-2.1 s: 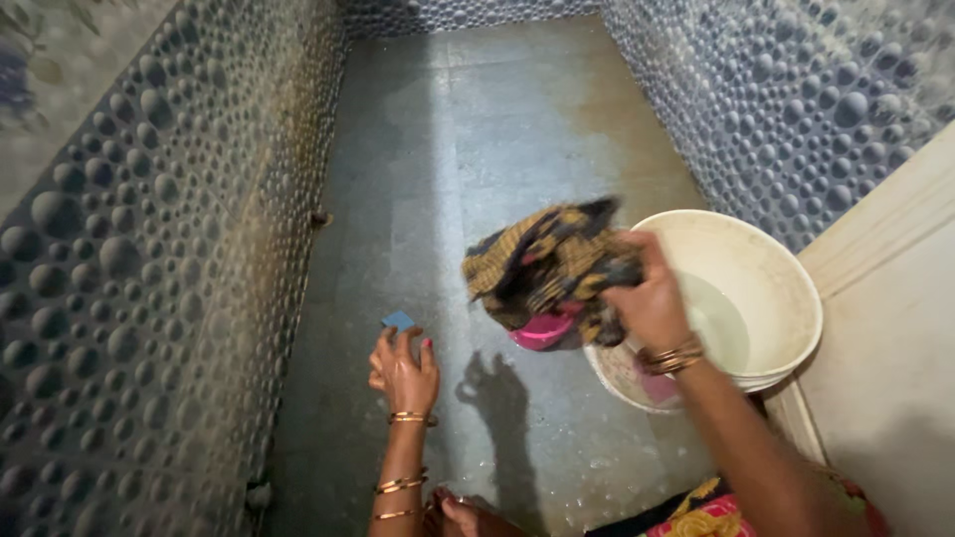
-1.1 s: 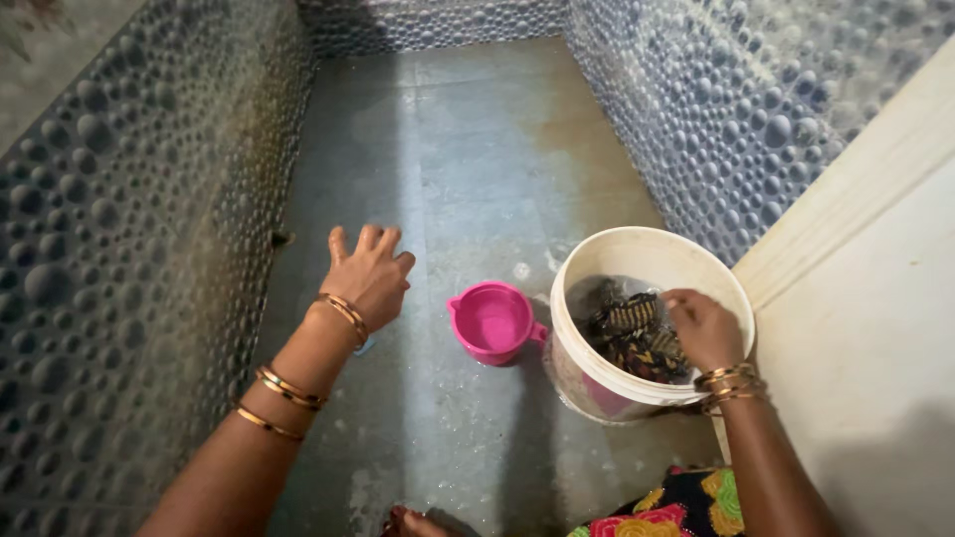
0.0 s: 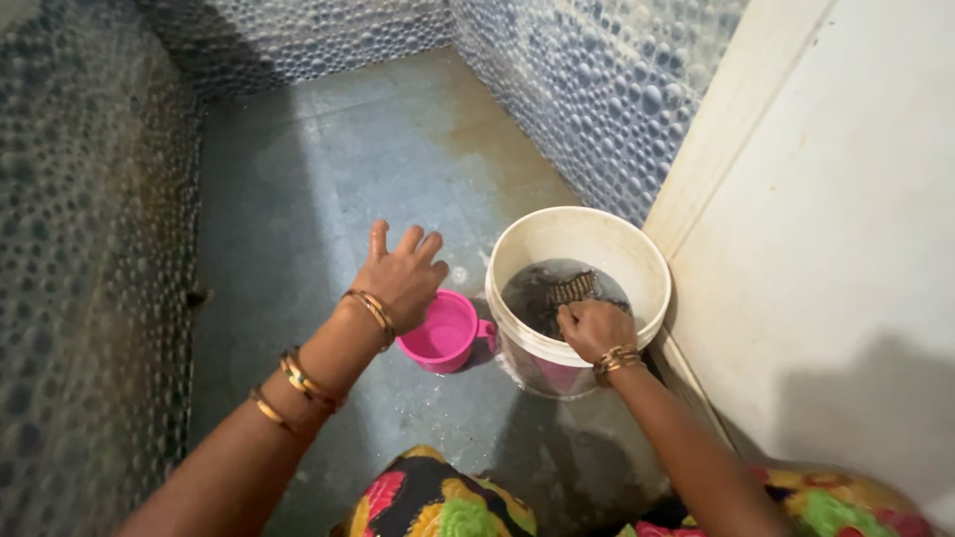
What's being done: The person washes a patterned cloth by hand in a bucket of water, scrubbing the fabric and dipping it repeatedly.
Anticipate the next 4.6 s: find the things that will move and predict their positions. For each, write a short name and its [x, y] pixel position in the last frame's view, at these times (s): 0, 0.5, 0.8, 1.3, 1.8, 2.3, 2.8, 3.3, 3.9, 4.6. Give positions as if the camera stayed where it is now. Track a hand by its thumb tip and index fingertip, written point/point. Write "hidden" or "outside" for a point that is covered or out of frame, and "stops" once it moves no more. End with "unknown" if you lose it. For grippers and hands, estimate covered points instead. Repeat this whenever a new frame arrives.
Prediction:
black and yellow patterned cloth: [567, 295] [567, 295] [567, 295] [567, 295] [567, 295] [567, 295] [559, 349] [570, 330] [565, 304] [561, 300]
white plastic bucket: [576, 298] [571, 294] [581, 286] [574, 295] [569, 314] [568, 323] [570, 331] stops
left hand: [421, 292]/[433, 276] [494, 265]/[497, 240] [468, 286]/[474, 279] [459, 283]/[469, 275] [457, 300]/[464, 294] [494, 289]/[496, 272] [535, 305]/[537, 291] [568, 330]/[557, 280] [542, 285]/[534, 280] [557, 321]/[565, 298]
right hand: [561, 309]/[572, 321] [543, 319]/[538, 323] [538, 340]/[549, 337] [534, 361]/[552, 361] [544, 392]/[563, 394] [547, 391]/[579, 403] [537, 349]/[533, 327] [565, 296]/[564, 294] [572, 249]/[569, 263] [587, 246]/[575, 242]

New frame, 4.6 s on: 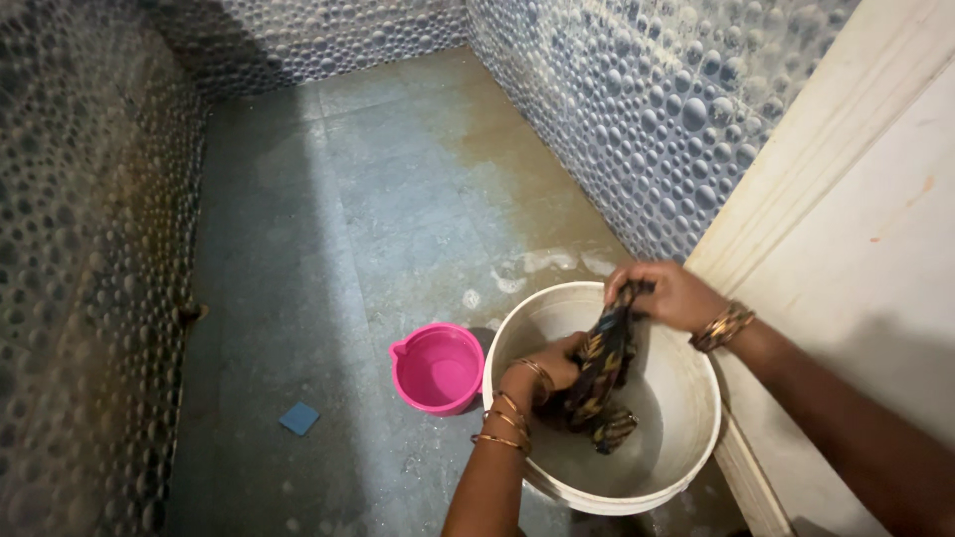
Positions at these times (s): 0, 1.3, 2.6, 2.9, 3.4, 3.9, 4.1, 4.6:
black and yellow patterned cloth: [600, 373] [597, 381] [594, 370] [621, 347] [603, 354] [564, 359] [585, 377] [575, 367]
left hand: [586, 376]/[593, 347] [558, 382]/[552, 347] [571, 316]/[575, 316] [581, 367]/[562, 359] [539, 284]/[548, 287] [520, 286]/[536, 299] [531, 310]/[571, 310] [519, 302]/[554, 312]
right hand: [627, 303]/[613, 299] [565, 437]/[572, 429] [579, 322]/[581, 306] [635, 255]/[635, 255] [596, 327]/[618, 304] [525, 359]/[541, 333] [549, 313]/[566, 315] [537, 341]/[555, 340]

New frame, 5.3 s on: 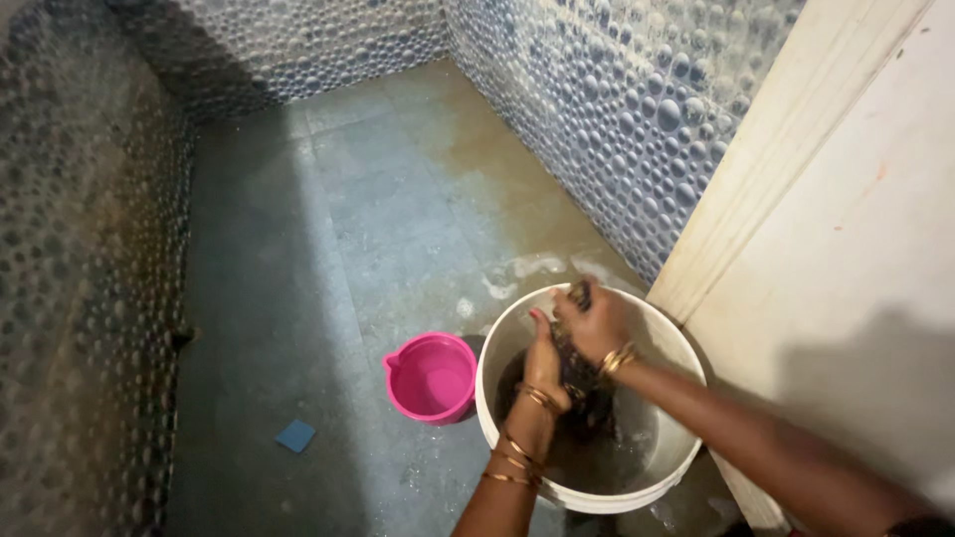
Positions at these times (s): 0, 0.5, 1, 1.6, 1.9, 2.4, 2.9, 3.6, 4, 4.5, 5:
black and yellow patterned cloth: [579, 365] [595, 358] [557, 370] [553, 373] [562, 408] [568, 401] [563, 408] [562, 377] [566, 387] [572, 369] [561, 363]
left hand: [544, 310]/[589, 319] [543, 322]/[525, 319] [502, 327]/[541, 330] [507, 317]/[549, 301] [526, 320]/[575, 310] [528, 327]/[574, 310] [513, 333]/[536, 313] [509, 315]/[559, 298] [533, 323]/[552, 313] [544, 313]/[545, 313] [516, 301]/[550, 304]
right hand: [554, 301]/[574, 294] [595, 266]/[602, 289] [546, 316]/[533, 352] [535, 356]/[551, 324] [556, 317]/[572, 299] [560, 300]/[572, 294] [543, 307]/[559, 289] [575, 278]/[562, 282] [593, 338]/[577, 332] [580, 309]/[586, 303] [558, 383]/[549, 305]

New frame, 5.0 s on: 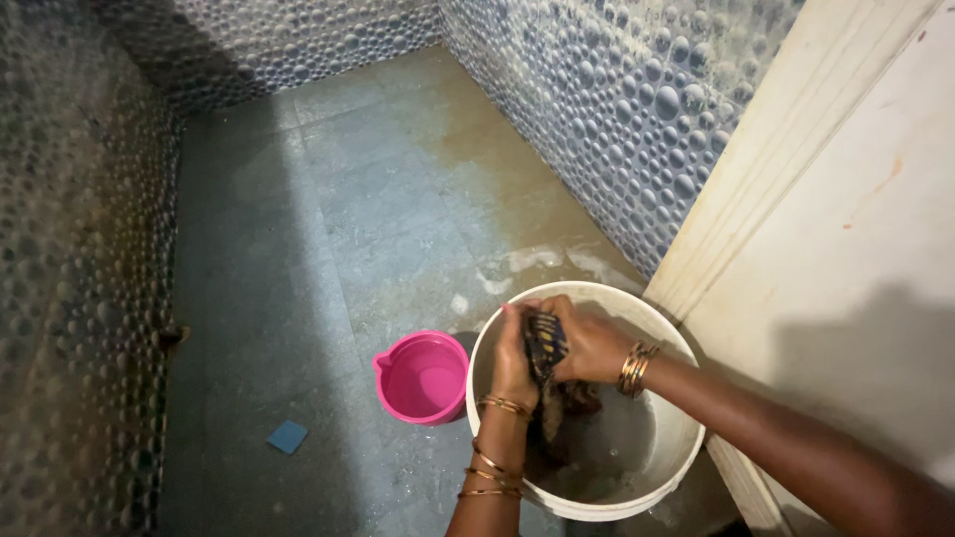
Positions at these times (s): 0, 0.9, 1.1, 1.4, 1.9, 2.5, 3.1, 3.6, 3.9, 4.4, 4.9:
black and yellow patterned cloth: [552, 365] [570, 403] [563, 386] [563, 403] [577, 393] [576, 404] [586, 293] [597, 258] [577, 344] [563, 393] [592, 410]
left hand: [505, 303]/[540, 305] [516, 321]/[536, 329] [511, 320]/[511, 338] [516, 323]/[524, 342] [512, 321]/[511, 338] [525, 315]/[540, 333] [577, 348]/[551, 319] [522, 317]/[515, 294] [547, 355]/[525, 327] [579, 407]/[553, 382] [579, 410]/[561, 377]
right hand: [549, 386]/[539, 306] [563, 392]/[541, 362] [558, 365]/[553, 342] [564, 424]/[565, 408] [550, 334]/[554, 328] [559, 378]/[555, 362] [570, 237]/[589, 212] [633, 156]/[634, 169] [553, 301]/[558, 305] [591, 433]/[570, 410] [580, 410]/[575, 396]

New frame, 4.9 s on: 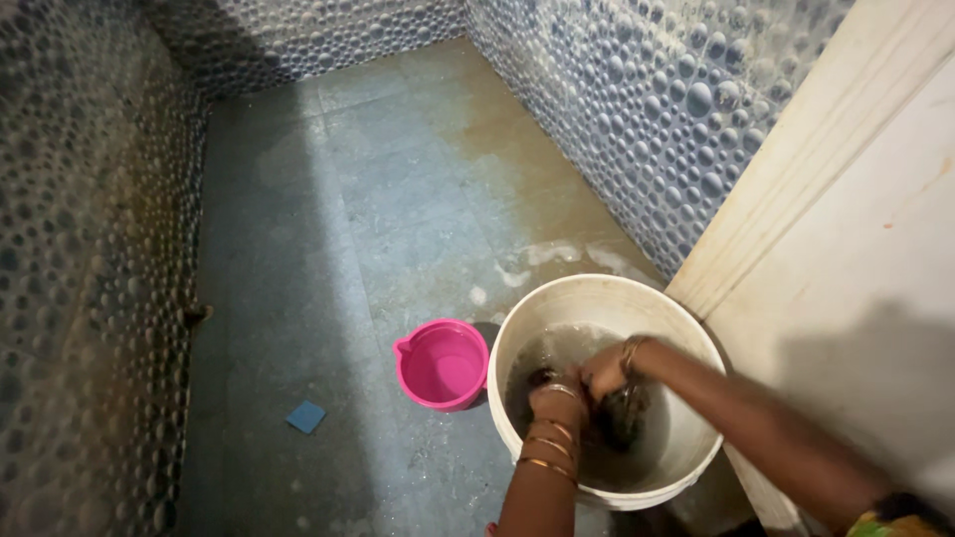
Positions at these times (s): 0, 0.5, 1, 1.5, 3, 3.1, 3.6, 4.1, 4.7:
black and yellow patterned cloth: [609, 406] [622, 286] [616, 299] [611, 367] [613, 351] [607, 359] [578, 384] [598, 397] [604, 381]
left hand: [595, 405]/[578, 371] [623, 378]/[578, 319] [536, 318]/[531, 295] [623, 331]/[573, 301] [564, 315]/[553, 319] [571, 332]/[558, 329] [582, 405]/[572, 393] [563, 366]/[558, 364] [566, 369]/[537, 331]
right hand: [597, 404]/[591, 391] [621, 232]/[613, 217] [637, 242]/[628, 225] [593, 359]/[566, 295] [610, 325]/[607, 296] [599, 352]/[592, 319] [606, 422]/[598, 409] [589, 374]/[584, 366] [584, 363]/[569, 335]

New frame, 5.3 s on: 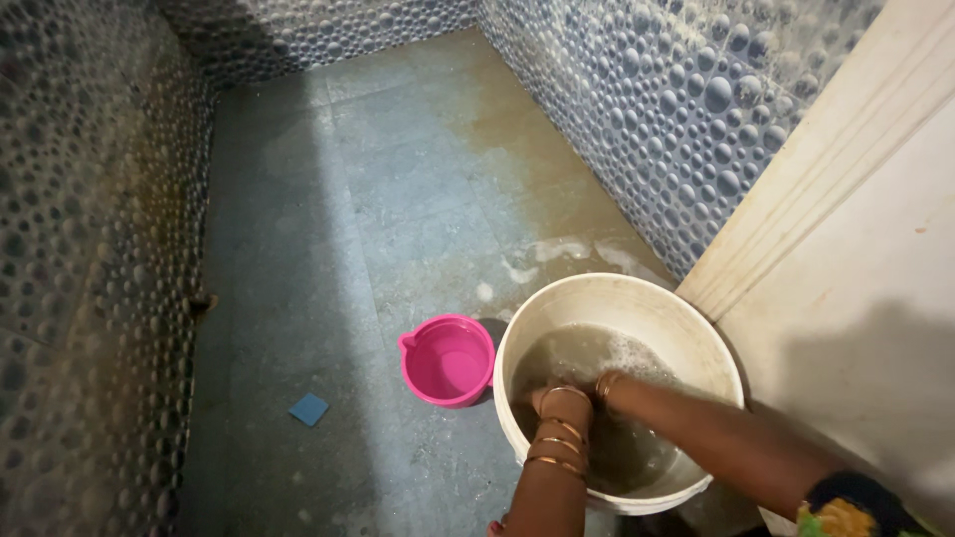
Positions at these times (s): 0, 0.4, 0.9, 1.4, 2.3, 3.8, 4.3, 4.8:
black and yellow patterned cloth: [588, 397] [620, 376] [610, 409] [623, 327] [605, 384] [622, 332] [610, 394] [622, 391]
left hand: [578, 402]/[569, 383] [574, 364]/[567, 331] [572, 397]/[563, 373] [564, 363]/[540, 337] [582, 337]/[575, 335] [561, 308]/[558, 307] [588, 388]/[582, 374] [581, 371]/[557, 324]
right hand: [591, 413]/[589, 405] [600, 342]/[594, 335] [597, 391]/[577, 382] [637, 246]/[615, 243] [601, 362]/[590, 356] [667, 301]/[646, 277] [601, 396]/[584, 357] [596, 375]/[586, 362]

